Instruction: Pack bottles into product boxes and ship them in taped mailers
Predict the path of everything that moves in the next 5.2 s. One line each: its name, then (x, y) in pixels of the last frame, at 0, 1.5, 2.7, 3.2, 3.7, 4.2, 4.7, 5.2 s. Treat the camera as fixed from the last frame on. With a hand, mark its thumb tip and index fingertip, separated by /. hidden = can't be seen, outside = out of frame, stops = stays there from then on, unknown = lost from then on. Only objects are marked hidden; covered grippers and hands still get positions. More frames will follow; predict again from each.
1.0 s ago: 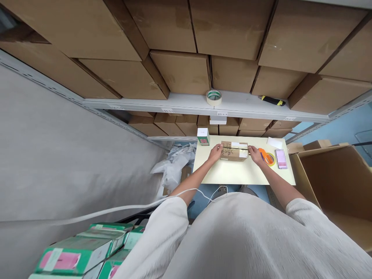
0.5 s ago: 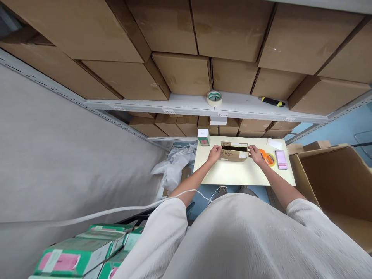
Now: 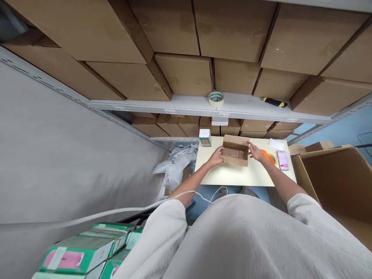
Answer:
left hand: (222, 159)/(225, 149) (222, 154)/(221, 144) (222, 194)/(215, 186) (233, 224)/(227, 212) outside outside outside outside
right hand: (249, 144)/(248, 142) (253, 146)/(250, 146) (238, 177)/(235, 177) (253, 211)/(249, 209) (247, 266)/(242, 260) outside outside outside

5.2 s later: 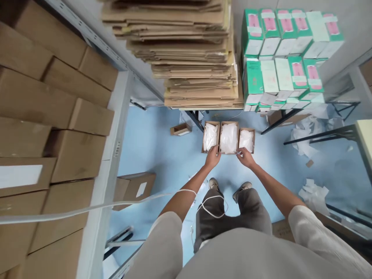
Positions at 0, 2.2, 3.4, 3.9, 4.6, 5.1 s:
crumpled white packing paper: hidden (215, 137) (316, 145) outside outside outside
left hand: (220, 152)/(219, 144) (211, 144)/(213, 142) (323, 157)/(331, 142) outside outside outside

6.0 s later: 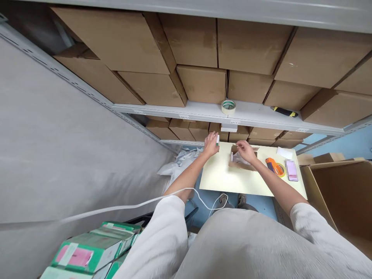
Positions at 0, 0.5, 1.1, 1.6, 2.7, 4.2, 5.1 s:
green and white product box: (215, 140) (215, 144) (221, 141) (244, 153) (247, 156) stops
left hand: (218, 146)/(219, 134) (216, 149)/(217, 137) (216, 144)/(216, 130) (235, 155)/(236, 144) (237, 162)/(238, 148) (234, 152)/(237, 144) (244, 170)/(244, 154)
right hand: (239, 147)/(236, 146) (232, 148)/(229, 146) (226, 149)/(228, 141) (248, 158)/(251, 148) (255, 162)/(255, 152) (264, 153)/(264, 147) (260, 155)/(257, 156)

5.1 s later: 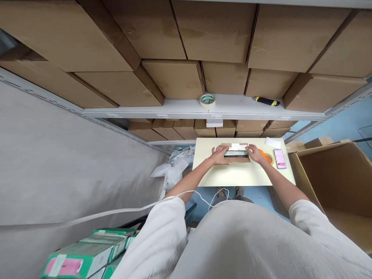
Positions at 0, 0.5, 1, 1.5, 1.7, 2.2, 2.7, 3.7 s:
orange and blue tape dispenser: (266, 157) (266, 157) (266, 157) (262, 157) (262, 157) (262, 156) (258, 143) (244, 143)
left hand: (231, 165)/(230, 148) (227, 153)/(227, 145) (229, 152)/(229, 145) (230, 151)/(229, 144) (230, 151)/(229, 144) (230, 151)/(229, 144) (229, 151)/(229, 144) (231, 142)/(233, 144)
right hand: (246, 148)/(245, 149) (246, 151)/(245, 149) (248, 152)/(247, 146) (265, 154)/(264, 154) (261, 159)/(263, 160) (261, 159)/(263, 160) (264, 143)/(261, 144) (248, 150)/(247, 143)

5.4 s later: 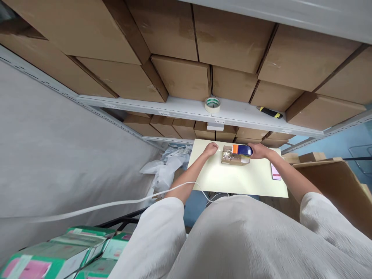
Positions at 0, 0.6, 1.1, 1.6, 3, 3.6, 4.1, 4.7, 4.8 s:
orange and blue tape dispenser: (242, 150) (246, 150) (249, 151) (249, 152) (251, 154) (261, 157) (262, 157) (252, 157) (252, 157)
right hand: (250, 157)/(247, 151) (255, 156)/(252, 150) (257, 155)/(254, 151) (257, 156)/(253, 151) (262, 159)/(257, 154) (273, 162)/(269, 156) (273, 162)/(269, 157) (261, 161)/(258, 156) (261, 160)/(258, 156)

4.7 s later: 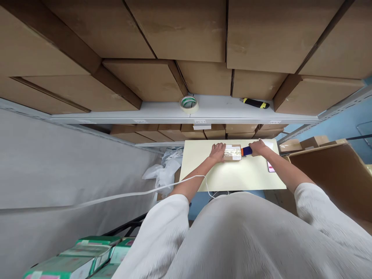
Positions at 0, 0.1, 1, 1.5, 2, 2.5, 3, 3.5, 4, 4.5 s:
orange and blue tape dispenser: (247, 151) (246, 151) (246, 153) (258, 155) (235, 114) (229, 109) stops
left hand: (224, 162)/(227, 145) (224, 162)/(226, 145) (224, 163)/(227, 146) (224, 163)/(227, 145) (224, 163)/(226, 145) (224, 163)/(225, 147) (221, 150)/(217, 142) (215, 152)/(214, 142) (215, 153)/(216, 144) (245, 155)/(250, 151)
right hand: (254, 156)/(251, 151) (253, 155)/(251, 151) (250, 158)/(249, 153) (261, 153)/(260, 156) (241, 123)/(239, 113) (235, 121)/(233, 109) (232, 151)/(236, 143) (237, 150)/(238, 145) (242, 152)/(242, 145) (265, 153)/(264, 151)

